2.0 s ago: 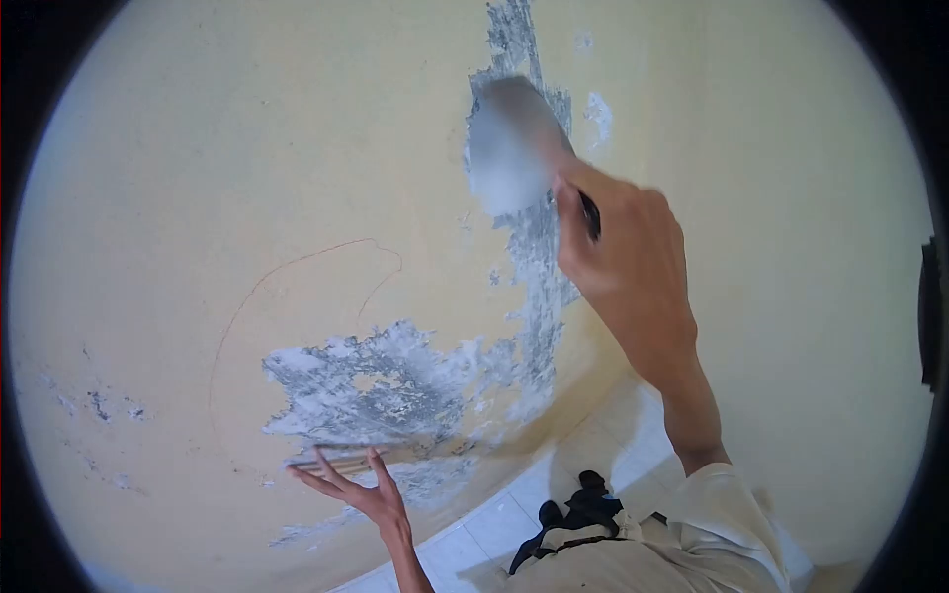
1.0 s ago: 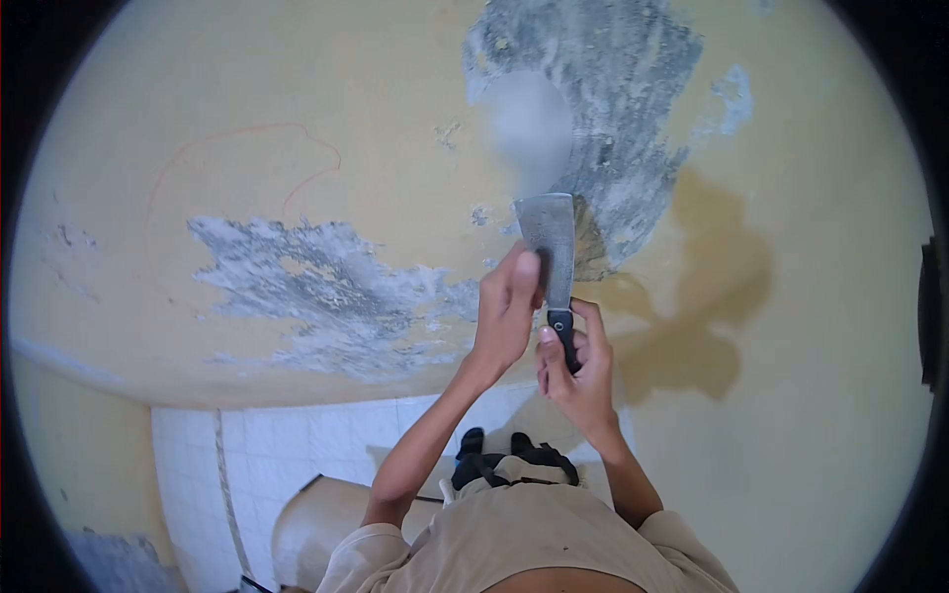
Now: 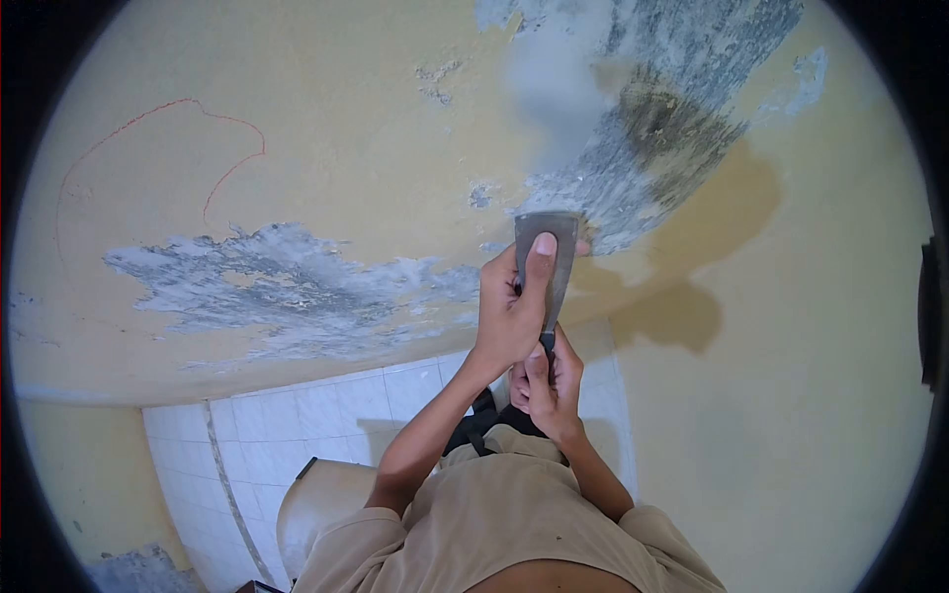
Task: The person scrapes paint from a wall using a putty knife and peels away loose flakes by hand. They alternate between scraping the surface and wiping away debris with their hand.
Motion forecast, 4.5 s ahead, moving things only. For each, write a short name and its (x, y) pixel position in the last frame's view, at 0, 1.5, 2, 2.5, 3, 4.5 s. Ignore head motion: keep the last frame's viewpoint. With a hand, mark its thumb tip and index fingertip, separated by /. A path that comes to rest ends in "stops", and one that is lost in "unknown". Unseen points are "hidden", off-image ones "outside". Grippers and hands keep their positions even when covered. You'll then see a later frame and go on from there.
metal putty knife with black handle: (549, 296) (562, 295) (571, 284) (587, 289) (597, 284) (594, 272)
left hand: (547, 231)/(575, 245) (548, 221)/(582, 229) (557, 204)/(594, 216) (563, 208)/(614, 226) (562, 210)/(616, 215) (555, 205)/(615, 214)
right hand: (530, 344)/(526, 346) (549, 341)/(541, 348) (560, 321)/(548, 330) (580, 333)/(570, 341) (600, 335)/(597, 346) (594, 330)/(584, 345)

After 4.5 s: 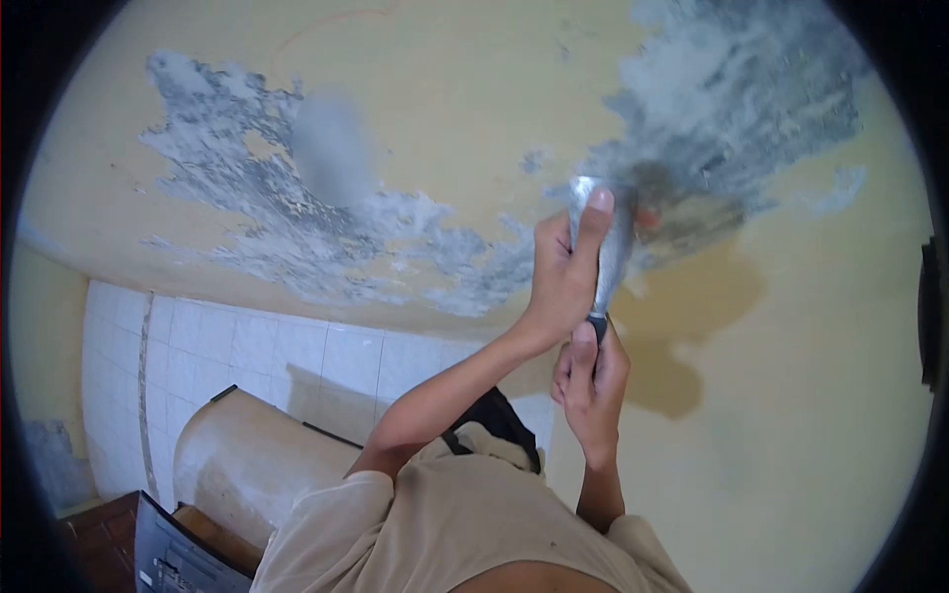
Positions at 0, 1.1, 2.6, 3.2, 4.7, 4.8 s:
metal putty knife with black handle: (602, 276) (624, 252) (598, 281) (592, 281) (606, 278) (632, 237)
left hand: (599, 197)/(638, 233) (633, 167)/(660, 210) (613, 194)/(633, 236) (601, 186)/(636, 241) (619, 171)/(648, 232) (657, 116)/(678, 198)
right hand: (580, 332)/(563, 345) (592, 309)/(568, 318) (569, 334)/(556, 344) (566, 325)/(552, 330) (578, 324)/(555, 339) (594, 288)/(563, 307)

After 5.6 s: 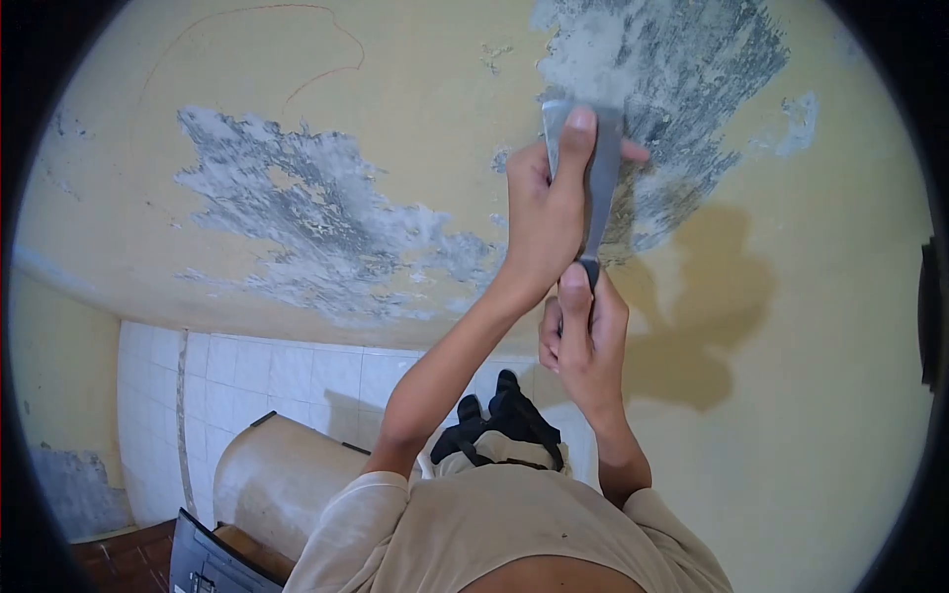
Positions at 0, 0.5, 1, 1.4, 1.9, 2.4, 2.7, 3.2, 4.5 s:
metal putty knife with black handle: (593, 219) (607, 235) (612, 227) (607, 236) (601, 251) (600, 237) (606, 235) (603, 229) (601, 208)
left hand: (585, 119)/(631, 172) (584, 126)/(647, 183) (587, 123)/(647, 182) (575, 119)/(648, 164) (582, 143)/(642, 190) (575, 132)/(637, 185) (583, 130)/(641, 182) (580, 119)/(642, 174) (578, 96)/(643, 151)
right hand: (574, 276)/(556, 305) (599, 282)/(578, 303) (599, 282)/(585, 303) (601, 283)/(585, 310) (596, 290)/(581, 308) (591, 289)/(574, 309) (594, 288)/(578, 305) (593, 282)/(574, 293) (582, 270)/(564, 294)

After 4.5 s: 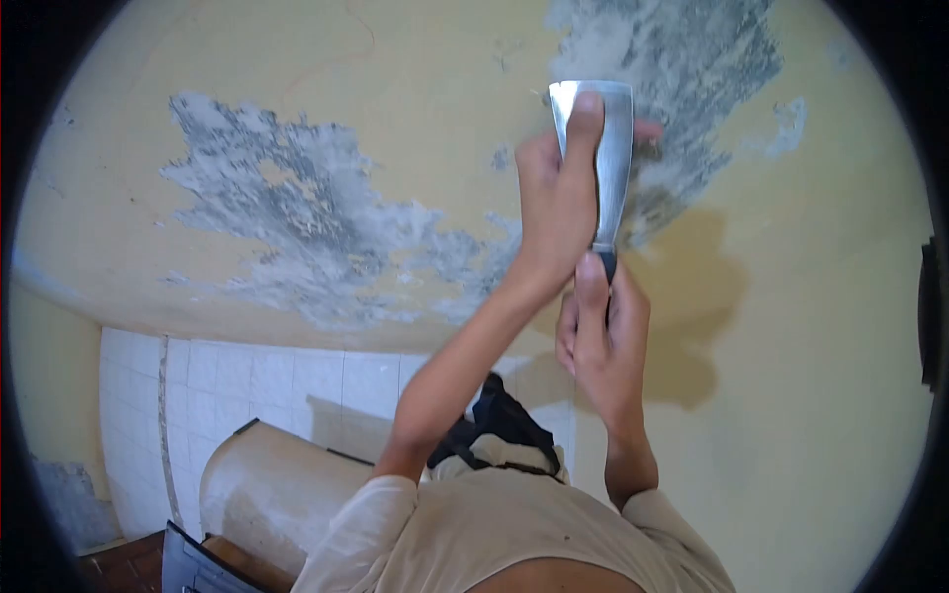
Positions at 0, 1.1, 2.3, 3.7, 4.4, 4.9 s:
metal putty knife with black handle: (603, 205) (592, 247) (593, 205) (667, 344) (638, 188) (620, 185)
left hand: (586, 94)/(643, 150) (582, 146)/(627, 192) (586, 92)/(630, 141) (592, 184)/(612, 115) (616, 91)/(668, 141) (593, 74)/(660, 151)
right hand: (585, 265)/(565, 289) (578, 290)/(564, 319) (571, 270)/(558, 290) (659, 370)/(649, 381) (639, 259)/(625, 249) (610, 263)/(607, 255)

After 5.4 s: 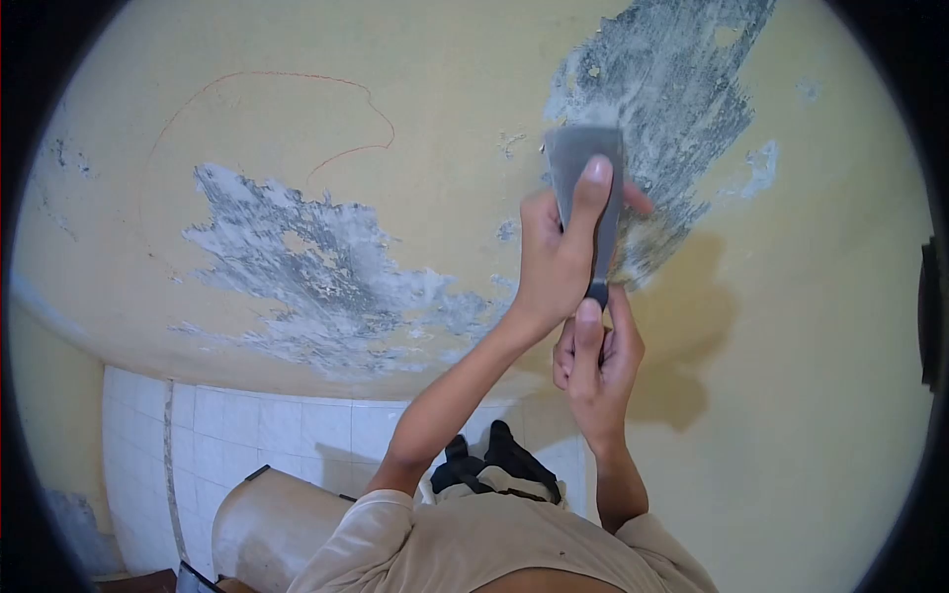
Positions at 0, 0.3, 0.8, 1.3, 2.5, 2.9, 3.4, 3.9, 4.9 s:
metal putty knife with black handle: (596, 245) (594, 276) (599, 251) (591, 270) (593, 269) (600, 257) (598, 268) (601, 265) (625, 230)
left hand: (600, 161)/(632, 217) (589, 194)/(628, 248) (596, 164)/(633, 220) (592, 186)/(625, 235) (598, 181)/(631, 230) (608, 159)/(646, 224) (599, 170)/(634, 225) (604, 171)/(647, 233) (625, 122)/(658, 182)
right hand: (585, 304)/(573, 300) (587, 334)/(573, 330) (579, 310)/(571, 312) (582, 326)/(570, 326) (576, 329)/(563, 333) (585, 319)/(569, 325) (592, 324)/(572, 331) (585, 325)/(574, 328) (616, 296)/(598, 290)

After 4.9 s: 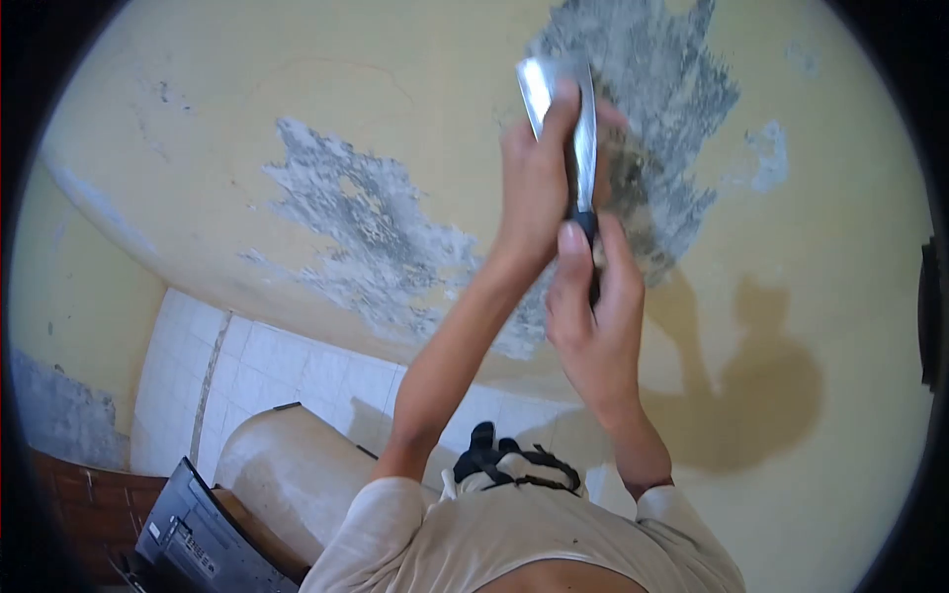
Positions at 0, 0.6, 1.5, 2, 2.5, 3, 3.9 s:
metal putty knife with black handle: (578, 181) (573, 217) (564, 221) (557, 209) (639, 377) (680, 354) (659, 367)
left hand: (563, 85)/(619, 143) (549, 119)/(606, 162) (553, 127)/(614, 177) (554, 112)/(598, 152) (485, 93)/(465, 78) (508, 113)/(497, 101) (531, 125)/(528, 117)
right hand: (567, 240)/(564, 241) (562, 272)/(565, 260) (552, 275)/(560, 267) (544, 268)/(545, 259) (620, 411)/(618, 402) (673, 388)/(668, 380) (658, 400)/(656, 388)

